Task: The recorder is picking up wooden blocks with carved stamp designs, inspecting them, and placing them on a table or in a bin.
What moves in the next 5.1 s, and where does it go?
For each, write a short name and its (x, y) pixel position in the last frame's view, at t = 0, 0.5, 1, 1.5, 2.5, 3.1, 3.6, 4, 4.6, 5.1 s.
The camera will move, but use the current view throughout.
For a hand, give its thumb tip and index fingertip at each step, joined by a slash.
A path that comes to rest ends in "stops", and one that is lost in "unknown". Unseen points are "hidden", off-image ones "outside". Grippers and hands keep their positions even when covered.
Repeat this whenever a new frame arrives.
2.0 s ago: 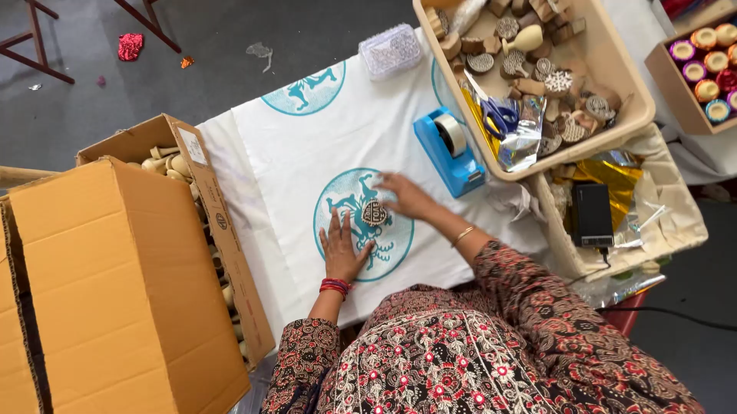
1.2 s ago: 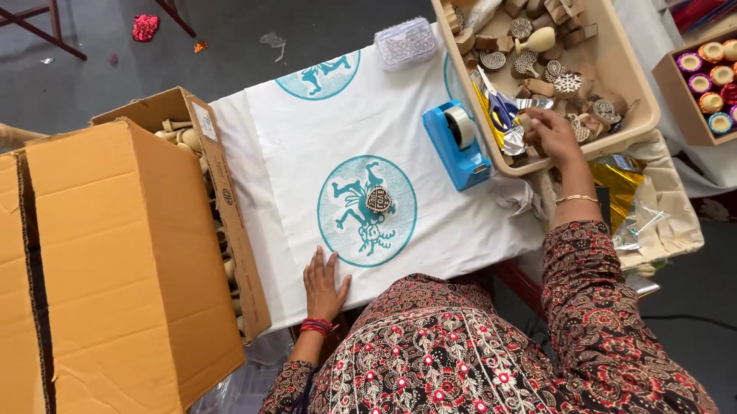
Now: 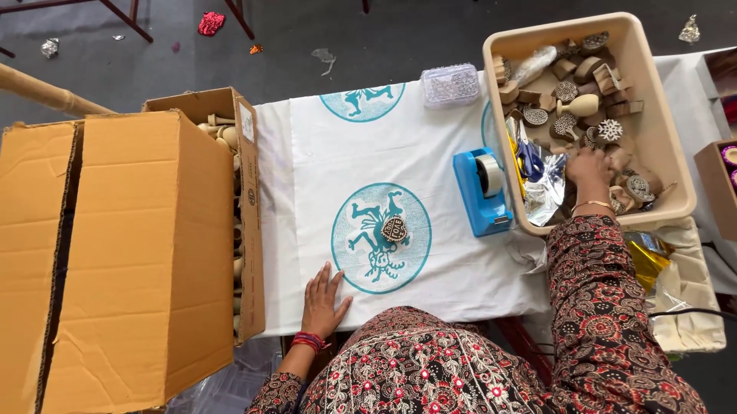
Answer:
round wooden stamp with carved lettering: (394, 230) (394, 230) (368, 277) (375, 280) (335, 297) (383, 358) (417, 408) (425, 412) outside outside
leaf-shaped carved wooden stamp: hidden (578, 147) (419, 221) (428, 226) stops
small white wiping cloth: (529, 254) (529, 254) (529, 254) (529, 254) (449, 232) (408, 242) (420, 266) (429, 263) (404, 268) (405, 258)
left hand: (350, 298)/(341, 270) (349, 287)/(342, 268) (397, 254)/(387, 223) (395, 254)/(387, 221) (388, 245)/(368, 216) (390, 240)/(395, 223) (382, 240)/(400, 231) (383, 242)/(399, 231) (377, 238)/(395, 226) (370, 239)/(398, 228)
right hand: (570, 159)/(581, 152) (584, 123)/(584, 125) (412, 251)/(411, 226) (521, 258)/(524, 239) (452, 218)/(460, 204) (407, 236)/(406, 212) (408, 244)/(410, 232) (415, 244)/(413, 238) (404, 247)/(400, 241) (405, 242)/(402, 238)

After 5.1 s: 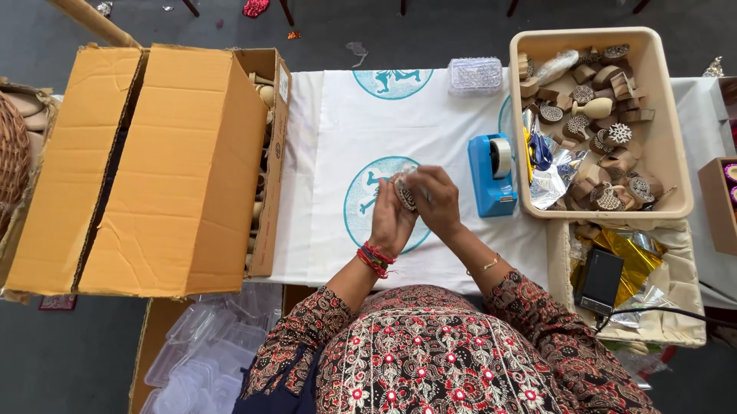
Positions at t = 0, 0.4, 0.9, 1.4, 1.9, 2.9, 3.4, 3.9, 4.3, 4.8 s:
round wooden stamp with carved lettering: (405, 194) (408, 207) (379, 293) (408, 203) (401, 189) (401, 183) (399, 186) (392, 193) (390, 190) (388, 184)
small white wiping cloth: (411, 181) (424, 194) (418, 187) (410, 178) (419, 179) (415, 173) (411, 176) (390, 177) (385, 180) (392, 192)
left hand: (379, 180)/(406, 174) (405, 198)/(411, 197) (386, 273)/(390, 279) (383, 180)/(415, 177) (368, 175)/(402, 169) (366, 171)/(398, 167) (366, 174)/(396, 169) (359, 175)/(390, 169) (357, 177)/(387, 168) (352, 176)/(385, 169)
right hand: (411, 186)/(409, 180) (418, 193)/(419, 189) (448, 295)/(442, 293) (402, 188)/(400, 179) (412, 185)/(410, 176) (416, 183)/(414, 175) (407, 184)/(406, 176) (392, 187)/(389, 176) (387, 191)/(383, 183) (399, 198)/(397, 190)

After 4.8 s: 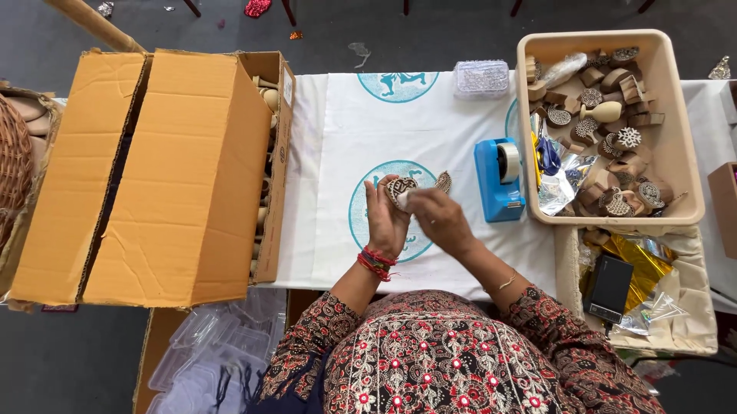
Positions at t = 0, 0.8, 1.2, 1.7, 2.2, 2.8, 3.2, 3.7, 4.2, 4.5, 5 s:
round wooden stamp with carved lettering: (400, 191) (402, 195) (404, 195) (404, 199) (402, 198) (403, 188) (404, 190) (398, 190) (398, 190) (405, 181) (422, 184)
small white wiping cloth: (405, 200) (405, 204) (410, 206) (426, 203) (400, 186) (415, 188) (417, 190) (397, 192) (400, 192) (411, 187) (446, 163)
left hand: (364, 182)/(397, 176) (370, 185)/(404, 181) (369, 185)/(402, 181) (374, 185)/(404, 182) (383, 189)/(412, 184) (376, 175)/(403, 172) (377, 177)/(407, 174) (368, 177)/(401, 176) (375, 173)/(410, 170) (380, 168)/(411, 165) (435, 189)/(426, 164)
right hand: (411, 206)/(410, 197) (412, 206)/(410, 198) (415, 213)/(411, 205) (417, 203)/(416, 190) (399, 201)/(396, 189) (419, 198)/(415, 186) (417, 199)/(414, 187) (405, 202)/(402, 191) (407, 189)/(397, 177) (419, 192)/(412, 172) (453, 156)/(441, 151)

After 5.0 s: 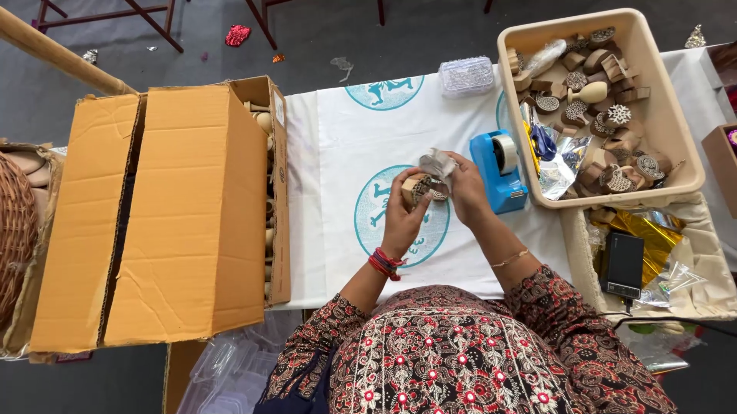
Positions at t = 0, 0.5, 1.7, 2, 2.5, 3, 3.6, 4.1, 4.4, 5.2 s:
round wooden stamp with carved lettering: (416, 190) (412, 200) (415, 200) (416, 199) (422, 200) (416, 202) (416, 201) (415, 207) (420, 206) (407, 209)
small white wiping cloth: (436, 166) (423, 187) (422, 188) (428, 186) (430, 185) (429, 197) (431, 195) (417, 192) (426, 193) (414, 195)
left hand: (429, 192)/(417, 169) (423, 202)/(416, 183) (421, 202)/(420, 191) (424, 203)/(419, 187) (427, 206)/(421, 184) (419, 206)/(415, 187) (422, 208)/(417, 190) (422, 209)/(416, 198) (423, 211)/(415, 197) (413, 212)/(407, 198)
right hand: (442, 157)/(429, 154) (423, 181)/(414, 175) (423, 185)/(420, 175) (426, 180)/(415, 181) (436, 182)/(421, 183) (424, 192)/(416, 184) (432, 186)/(418, 187) (422, 191)/(420, 184) (430, 182)/(418, 188) (410, 191)/(405, 182)

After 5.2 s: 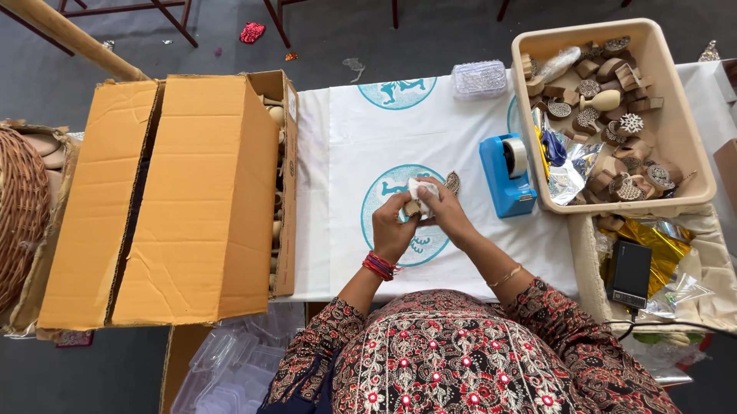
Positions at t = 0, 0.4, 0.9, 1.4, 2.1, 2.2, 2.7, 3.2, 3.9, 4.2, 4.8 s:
round wooden stamp with carved lettering: (415, 207) (430, 204) (419, 207) (423, 211) (401, 209) (404, 210) (420, 199) (409, 198) (413, 206) (420, 199) (428, 200)
small white wiping cloth: (423, 193) (441, 190) (432, 195) (435, 198) (412, 195) (416, 192) (418, 184) (420, 187) (419, 192) (430, 192) (435, 186)
left hand: (421, 210)/(416, 196) (371, 306)/(373, 297) unknown
right hand: (419, 189)/(414, 180) (440, 186)/(432, 183) (432, 192)/(423, 186) (434, 197)/(425, 190) (412, 193)/(403, 189) (414, 189)/(403, 185) (427, 176)/(411, 180) (423, 176)/(409, 179) (415, 195)/(416, 187) (432, 178)/(417, 182) (438, 181)/(425, 183)

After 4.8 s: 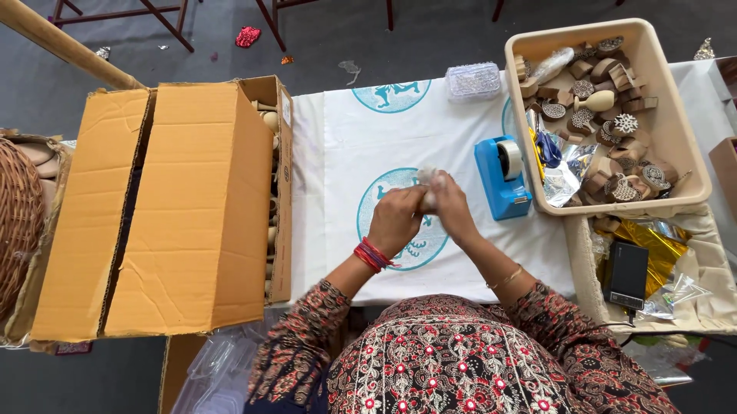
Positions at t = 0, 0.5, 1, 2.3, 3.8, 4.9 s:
round wooden stamp with carved lettering: (423, 200) (405, 190) (415, 206) hidden (393, 202) (390, 202)
small white wiping cloth: (430, 185) (429, 182) (414, 183) (289, 285) (390, 201) (405, 200)
left hand: (427, 210)/(430, 189) (421, 191)/(403, 179) (399, 180)/(413, 174) (523, 242)/(526, 237) (381, 183)/(396, 186) (359, 177)/(393, 190)
right hand: (432, 180)/(420, 183) (438, 181)/(423, 181) (421, 190)/(416, 165) (308, 304)/(289, 306) (398, 200)/(390, 190) (407, 205)/(399, 194)

